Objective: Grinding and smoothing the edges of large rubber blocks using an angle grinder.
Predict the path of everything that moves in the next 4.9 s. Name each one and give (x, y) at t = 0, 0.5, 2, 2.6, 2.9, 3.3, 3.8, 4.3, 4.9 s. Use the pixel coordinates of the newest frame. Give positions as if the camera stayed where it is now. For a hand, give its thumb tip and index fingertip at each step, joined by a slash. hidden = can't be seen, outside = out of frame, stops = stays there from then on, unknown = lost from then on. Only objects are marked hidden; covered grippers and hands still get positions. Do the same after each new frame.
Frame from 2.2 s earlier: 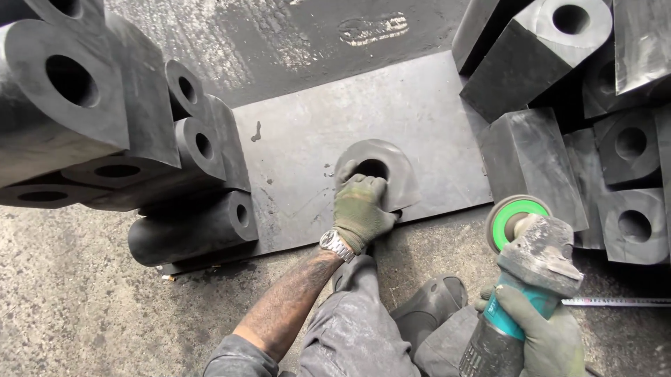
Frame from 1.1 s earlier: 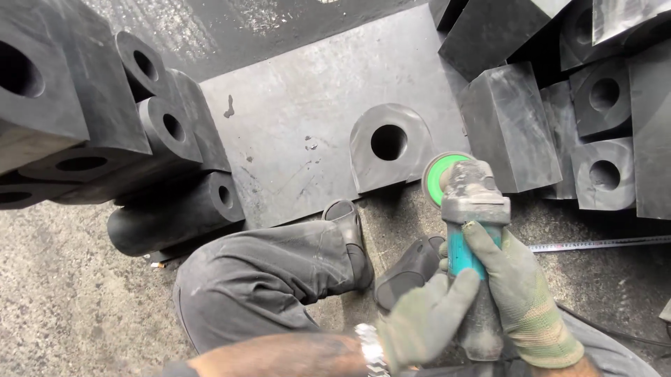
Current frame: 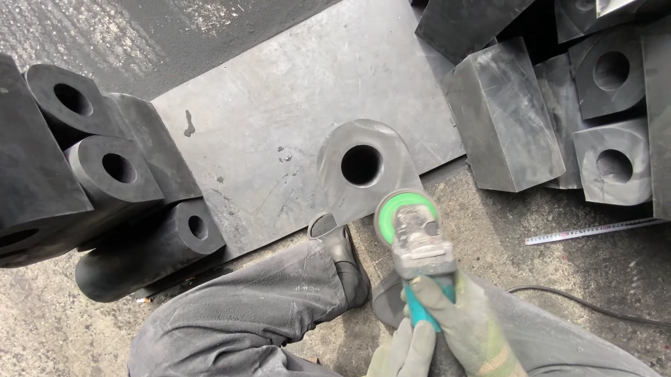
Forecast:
teal angle grinder with green disc: (426, 274) (415, 283) (392, 289) (412, 269) (397, 281) (414, 281) (393, 297) (401, 295) (427, 280)
right hand: (417, 279)/(415, 272) (406, 290)/(409, 281) (382, 293)/(390, 289) (401, 272)/(403, 270) (390, 290)/(395, 286) (406, 284)/(410, 282) (389, 300)/(390, 292) (391, 300)/(396, 289) (412, 291)/(410, 289)

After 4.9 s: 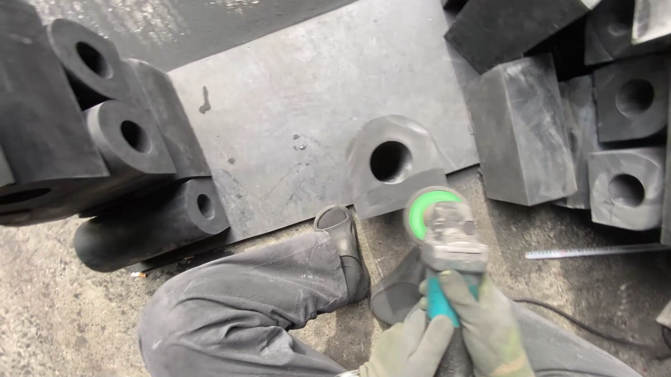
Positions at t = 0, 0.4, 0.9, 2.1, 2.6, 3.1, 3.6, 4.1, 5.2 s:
teal angle grinder with green disc: (454, 267) (436, 270) (446, 255) (428, 249) (409, 253) (420, 266) (407, 278) (433, 260) (460, 251)
left hand: (433, 336)/(430, 315) (427, 336)/(422, 320) (438, 332)/(436, 304) (429, 331)/(421, 298) (421, 319)/(414, 303) (429, 335)/(425, 318) (428, 340)/(417, 324) (439, 327)/(439, 302) (445, 323)/(443, 315)
right hand: (441, 275)/(433, 275) (422, 278)/(418, 279) (437, 264)/(430, 261) (417, 253)/(410, 257) (401, 259)/(401, 257) (417, 278)/(421, 264) (408, 284)/(406, 275) (430, 264)/(427, 257) (449, 257)/(438, 257)

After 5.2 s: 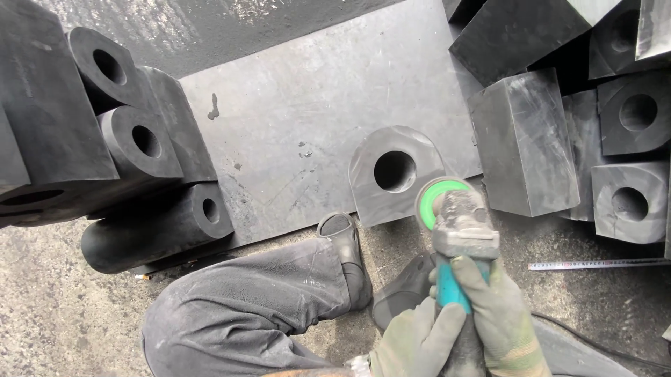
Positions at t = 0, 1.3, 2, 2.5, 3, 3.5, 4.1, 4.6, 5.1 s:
teal angle grinder with green disc: (465, 254) (467, 258) (417, 291) (418, 290) (413, 289) (407, 259) (406, 261) (413, 283) (405, 291)
left hand: (450, 326)/(448, 318) (443, 334)/(447, 312) (427, 351)/(419, 340) (443, 358)/(439, 333) (422, 357)/(419, 336) (409, 312)/(407, 316) (410, 319)/(411, 318) (421, 341)/(422, 327) (419, 365)/(411, 334)
right hand: (455, 260)/(444, 260) (459, 263)/(439, 273) (416, 295)/(416, 286) (418, 298)/(417, 290) (408, 297)/(411, 290) (396, 266)/(401, 264) (397, 273)/(403, 271) (406, 294)/(410, 286) (394, 306)/(400, 296)

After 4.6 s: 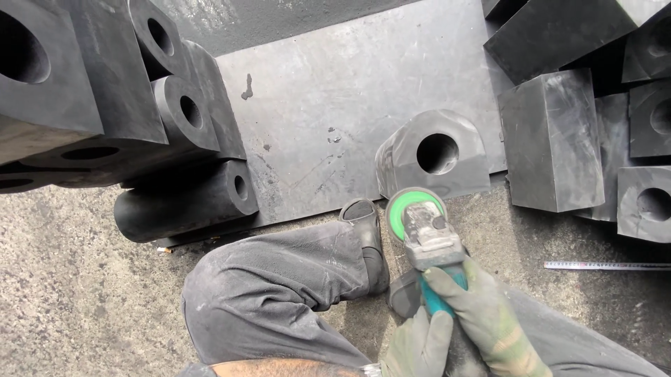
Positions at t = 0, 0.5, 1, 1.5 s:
teal angle grinder with green disc: (438, 264) (430, 273) (605, 285) outside
left hand: (446, 321)/(446, 310) (442, 347)/(433, 318) outside/(539, 342) outside
right hand: (435, 272)/(436, 267) (421, 284)/(426, 276) (649, 286)/(583, 266) unknown

